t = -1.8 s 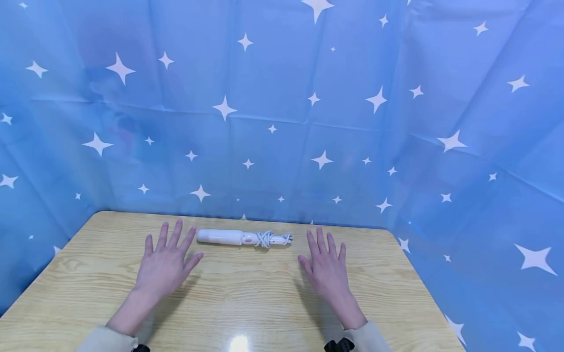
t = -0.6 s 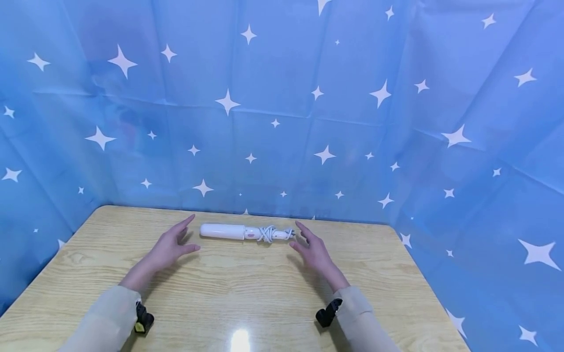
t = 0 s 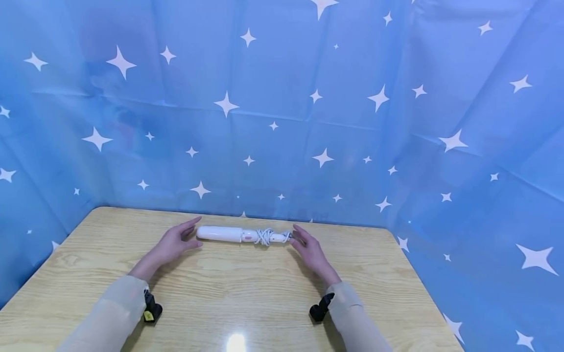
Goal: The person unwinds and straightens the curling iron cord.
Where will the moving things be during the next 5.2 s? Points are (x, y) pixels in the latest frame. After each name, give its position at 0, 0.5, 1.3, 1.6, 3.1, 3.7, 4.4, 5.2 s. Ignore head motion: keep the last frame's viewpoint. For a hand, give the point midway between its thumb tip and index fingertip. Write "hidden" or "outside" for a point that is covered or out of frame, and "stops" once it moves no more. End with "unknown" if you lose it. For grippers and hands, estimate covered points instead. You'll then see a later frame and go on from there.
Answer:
white curling iron with cord: (243, 235) (243, 235) (243, 237) (243, 238) (238, 247) stops
left hand: (207, 231) (214, 231) (216, 233) (215, 236) (202, 245) (209, 242) stops
right hand: (299, 233) (295, 233) (293, 236) (294, 237) (297, 247) stops

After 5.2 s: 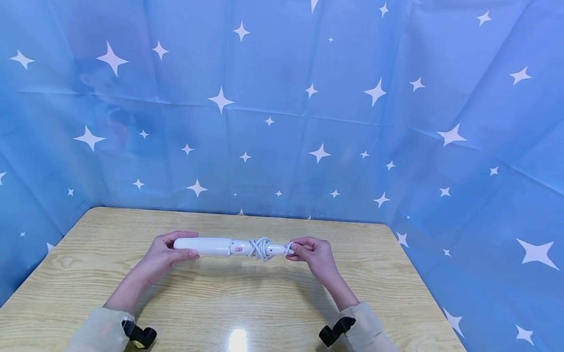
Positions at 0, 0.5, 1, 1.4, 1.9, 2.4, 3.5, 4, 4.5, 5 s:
left hand: (205, 245) (206, 244) (205, 244) (206, 244) (206, 243) (204, 243) (201, 244) (196, 245) (198, 245) (191, 248)
right hand: (297, 245) (299, 241) (303, 239) (303, 239) (292, 247) (295, 247) (309, 243) (317, 252) (323, 253) (343, 245)

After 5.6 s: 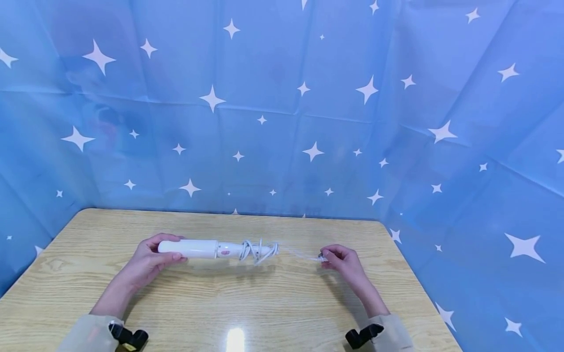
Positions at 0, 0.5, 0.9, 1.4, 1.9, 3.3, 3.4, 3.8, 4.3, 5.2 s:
white curling iron with cord: (219, 249) (219, 250) (218, 251) (217, 249) (213, 247) (206, 248) stops
left hand: (187, 249) (187, 249) (187, 250) (185, 249) (181, 248) (172, 248) stops
right hand: (330, 252) (321, 249) (303, 249) (292, 265) (299, 269) (336, 251) (335, 253) (329, 252) (293, 244) (288, 250)

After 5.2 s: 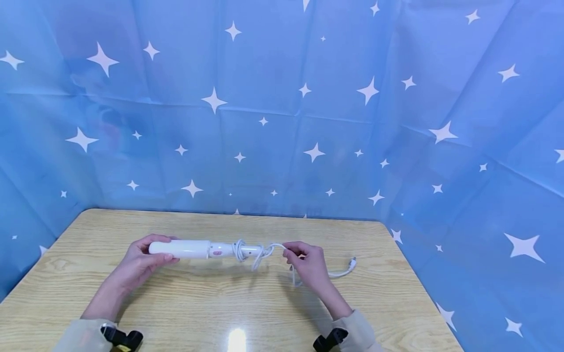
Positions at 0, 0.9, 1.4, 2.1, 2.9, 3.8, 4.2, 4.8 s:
white curling iron with cord: (211, 249) (198, 246) (186, 243) (190, 244) (194, 247) (185, 245) (183, 248) (188, 245)
left hand: (178, 249) (164, 246) (148, 246) (154, 245) (158, 248) (148, 246) stops
right hand: (290, 250) (318, 256) (327, 263) (306, 248) (279, 247) (301, 257) (303, 264) (289, 250)

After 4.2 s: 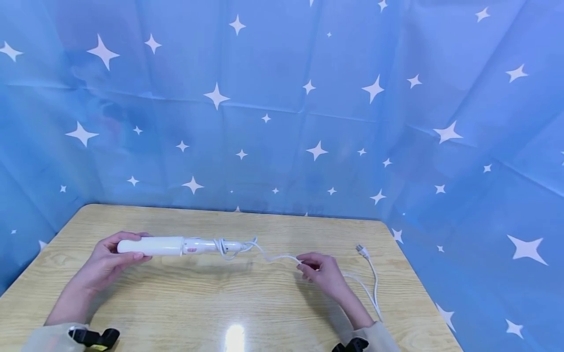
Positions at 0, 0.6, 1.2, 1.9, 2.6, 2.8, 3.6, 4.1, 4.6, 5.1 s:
right hand: (305, 263) (290, 248) (269, 252) (272, 252) (288, 250) (293, 249) (303, 244) (293, 248) (274, 255) (262, 262)

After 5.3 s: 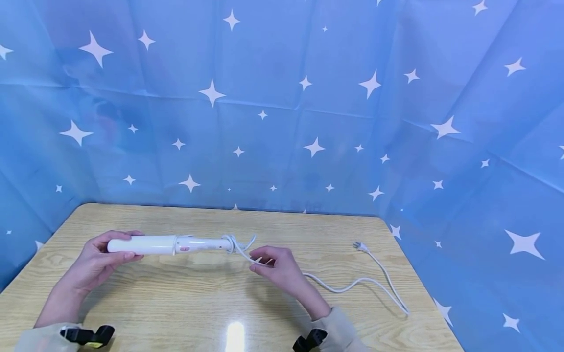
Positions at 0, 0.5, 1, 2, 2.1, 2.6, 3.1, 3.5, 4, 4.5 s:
white curling iron with cord: (176, 244) (176, 246) (165, 246) (156, 246) (157, 245) (160, 243) (159, 243) (158, 243) (157, 243) (150, 242)
left hand: (139, 246) (137, 248) (126, 248) (113, 250) (115, 249) (119, 246) (117, 246) (117, 247) (114, 247) (108, 247)
right hand: (256, 263) (260, 257) (286, 240) (305, 235) (302, 238) (295, 236) (271, 240) (260, 242) (253, 254) (257, 258)

